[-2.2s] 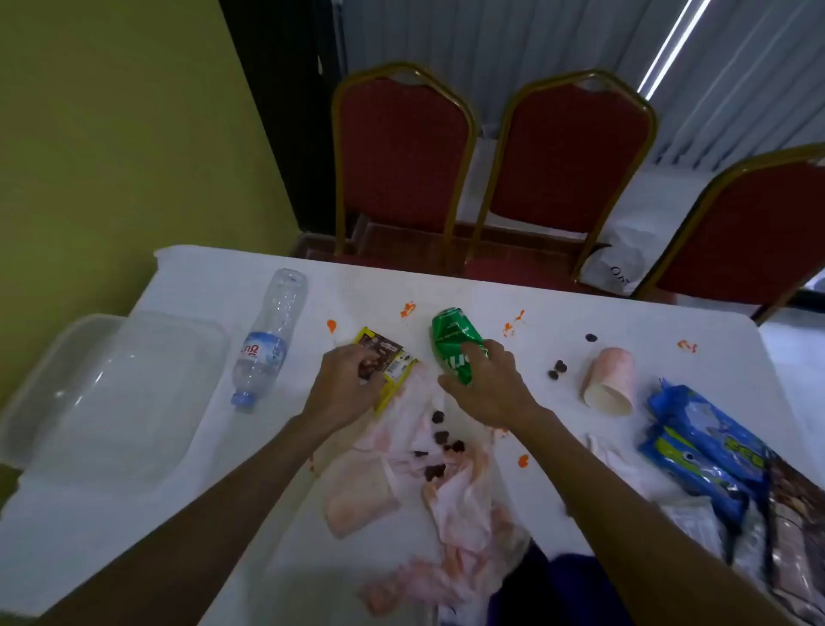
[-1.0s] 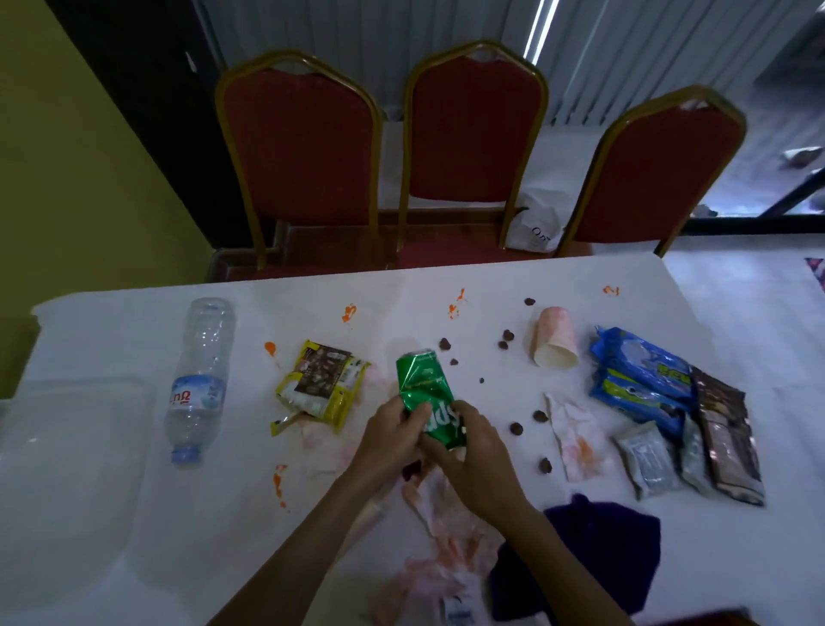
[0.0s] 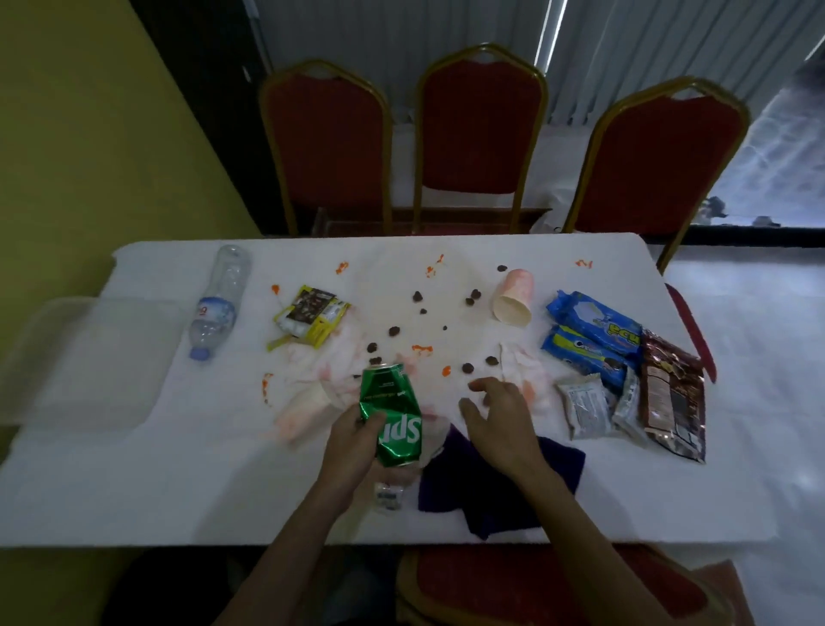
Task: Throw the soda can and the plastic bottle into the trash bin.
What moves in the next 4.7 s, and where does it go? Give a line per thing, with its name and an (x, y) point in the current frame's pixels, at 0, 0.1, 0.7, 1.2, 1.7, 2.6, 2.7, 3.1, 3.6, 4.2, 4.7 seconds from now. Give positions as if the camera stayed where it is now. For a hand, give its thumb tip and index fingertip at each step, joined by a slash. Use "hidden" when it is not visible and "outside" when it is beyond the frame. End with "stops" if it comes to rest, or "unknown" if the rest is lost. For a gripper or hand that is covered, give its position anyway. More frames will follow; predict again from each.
green Sprite can: (391, 413) (370, 412) (205, 416) (188, 451) (166, 502) outside outside outside outside stops
clear plastic bottle: (219, 301) (219, 301) (219, 301) (219, 297) (202, 311) outside outside outside (198, 601) stops
left hand: (382, 417)/(391, 408) (357, 418)/(366, 410) (156, 424)/(167, 413) (107, 451)/(116, 446) (84, 512)/(93, 509) outside outside outside outside outside (119, 576)/(132, 556)
right hand: (463, 400)/(468, 387) (425, 394)/(429, 381) (222, 349)/(237, 334) (186, 309)/(194, 296) (164, 324)/(167, 299) outside outside outside (158, 616)/(177, 582) outside (187, 535)/(187, 529)

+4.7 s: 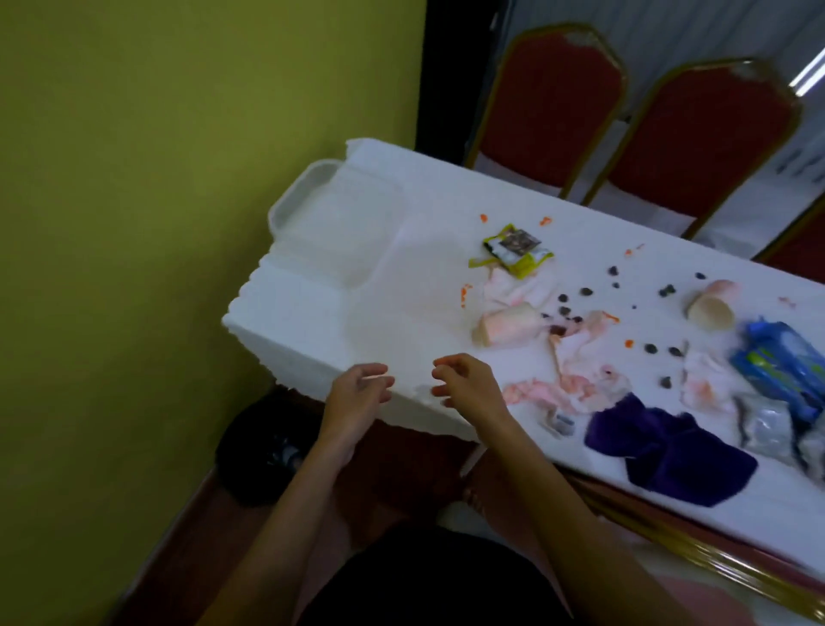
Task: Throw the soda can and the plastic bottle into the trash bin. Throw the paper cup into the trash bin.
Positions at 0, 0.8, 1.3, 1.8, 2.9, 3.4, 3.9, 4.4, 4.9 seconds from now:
pink paper cup: (508, 325) (508, 325) (504, 332) (530, 331) (363, 392) (277, 520) (277, 505) (264, 454) (264, 454)
pink paper cup: (713, 305) (713, 305) (713, 305) (721, 298) (406, 366) (315, 494) (308, 478) (287, 433) (287, 433)
left hand: (382, 377)/(389, 368) (545, 389)/(539, 361) (508, 348)/(500, 313) (557, 341)/(537, 305) (404, 401)/(383, 395) (267, 537)/(261, 539) (243, 496)/(245, 510) (245, 468)/(230, 478) (229, 453)/(228, 437)
right hand: (438, 369)/(433, 366) (600, 364)/(604, 349) (597, 313)/(595, 308) (711, 294)/(707, 293) (416, 377)/(424, 351) (268, 522)/(290, 486) (250, 490)/(277, 457) (260, 432)/(269, 427) (240, 434)/(231, 436)

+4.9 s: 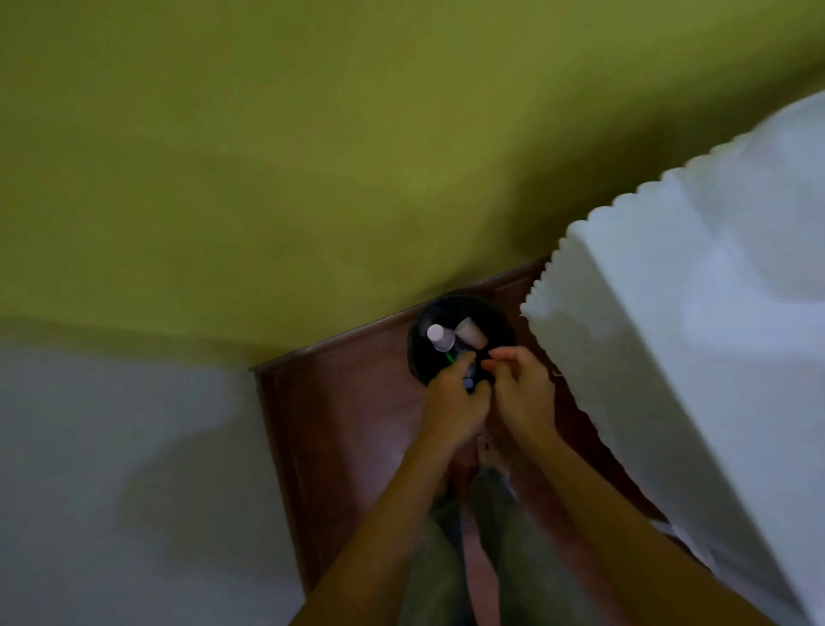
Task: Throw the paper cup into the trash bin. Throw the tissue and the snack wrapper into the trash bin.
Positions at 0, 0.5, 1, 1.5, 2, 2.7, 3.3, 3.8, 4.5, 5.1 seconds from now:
left hand: (486, 382)/(487, 358) (705, 543)/(702, 473) outside outside outside outside outside outside outside outside
right hand: (500, 364)/(489, 359) outside/(809, 577) outside outside outside outside outside outside outside outside

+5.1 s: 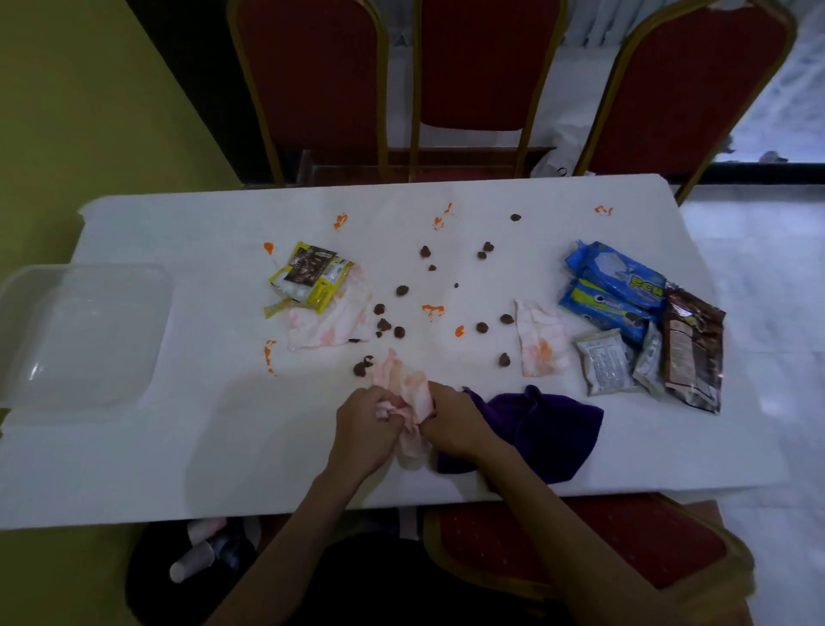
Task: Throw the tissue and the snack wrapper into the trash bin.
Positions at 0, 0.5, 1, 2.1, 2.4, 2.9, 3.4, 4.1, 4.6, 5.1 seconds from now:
large crumpled stained tissue: (404, 403) (466, 369) (460, 415) (404, 375) (382, 382) (336, 392) (308, 389) (317, 387) (309, 362) (312, 365)
left hand: (398, 413)/(400, 409) (463, 378)/(464, 375) (446, 414)/(449, 397) (404, 377)/(411, 380) (378, 377)/(387, 383) (328, 371)/(336, 380) (298, 364)/(289, 367) (309, 378)/(303, 389) (307, 355)/(288, 327) (308, 356)/(302, 357)
right hand: (414, 415)/(411, 404) (469, 389)/(463, 387) (535, 360)/(554, 342) (421, 392)/(417, 399) (393, 397)/(390, 402) (354, 389)/(352, 384) (356, 377)/(354, 372) (362, 378)/(360, 373) (359, 374)/(357, 371) (362, 368)/(357, 367)

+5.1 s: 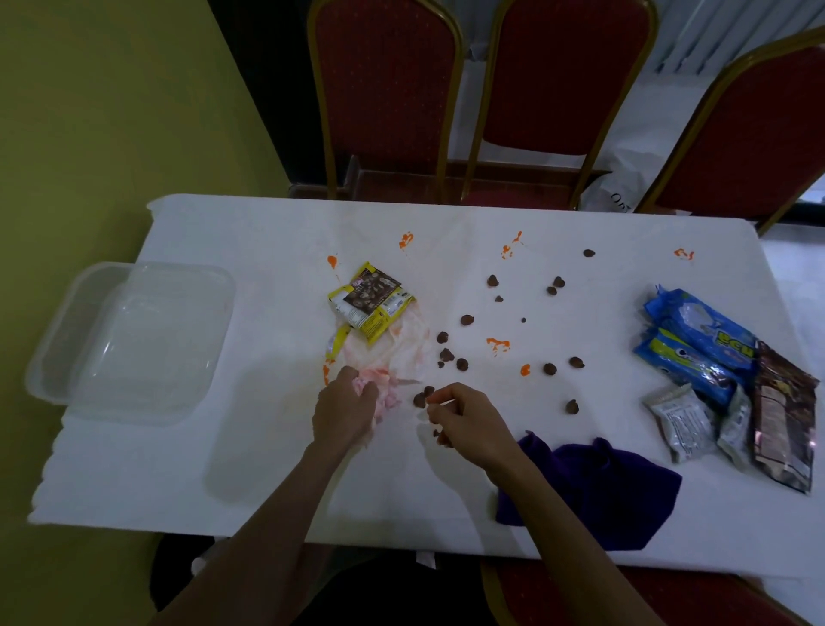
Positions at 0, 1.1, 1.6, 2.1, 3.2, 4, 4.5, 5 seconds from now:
large crumpled stained tissue: (373, 391) (247, 414) (305, 457) (270, 536) outside (208, 559) stops
flat pink-stained tissue: (391, 348) (282, 392) (335, 502) (306, 580) hidden (175, 622) hidden hidden
yellow snack wrapper: (370, 301) (375, 322) (355, 411) (275, 477) (205, 619) (237, 536) stops
left hand: (371, 382)/(362, 381) (238, 399)/(243, 392) (305, 427)/(322, 446) (220, 529)/(246, 536) outside outside outside (105, 552)/(131, 520)
right hand: (433, 406)/(427, 404) (376, 326)/(395, 319) (356, 417)/(354, 410) (265, 509)/(276, 503) outside (190, 588)/(192, 574) outside (158, 519)/(159, 511)

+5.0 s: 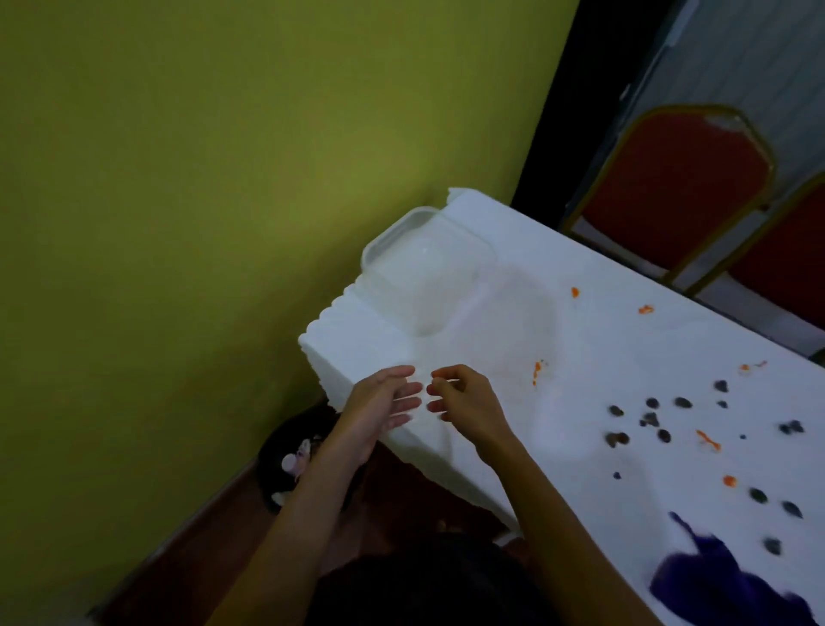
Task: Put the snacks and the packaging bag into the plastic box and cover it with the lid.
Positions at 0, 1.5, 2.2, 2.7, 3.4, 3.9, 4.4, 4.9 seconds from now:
clear plastic box: (428, 267) (371, 294) (481, 386) (525, 458) (523, 460) (527, 449) (533, 447) (538, 442)
left hand: (402, 377)/(416, 370) (341, 328)/(339, 324) (426, 380)/(431, 376) (477, 424)/(461, 409) (471, 419)/(462, 421) (482, 415)/(466, 416) (515, 432)/(490, 396) (617, 506)/(602, 475)
right hand: (438, 379)/(433, 376) (468, 345)/(460, 344) (576, 387)/(544, 407) (576, 517)/(567, 520) (584, 510)/(568, 511) (587, 496)/(579, 494) (593, 488)/(588, 496) (616, 485)/(605, 501)

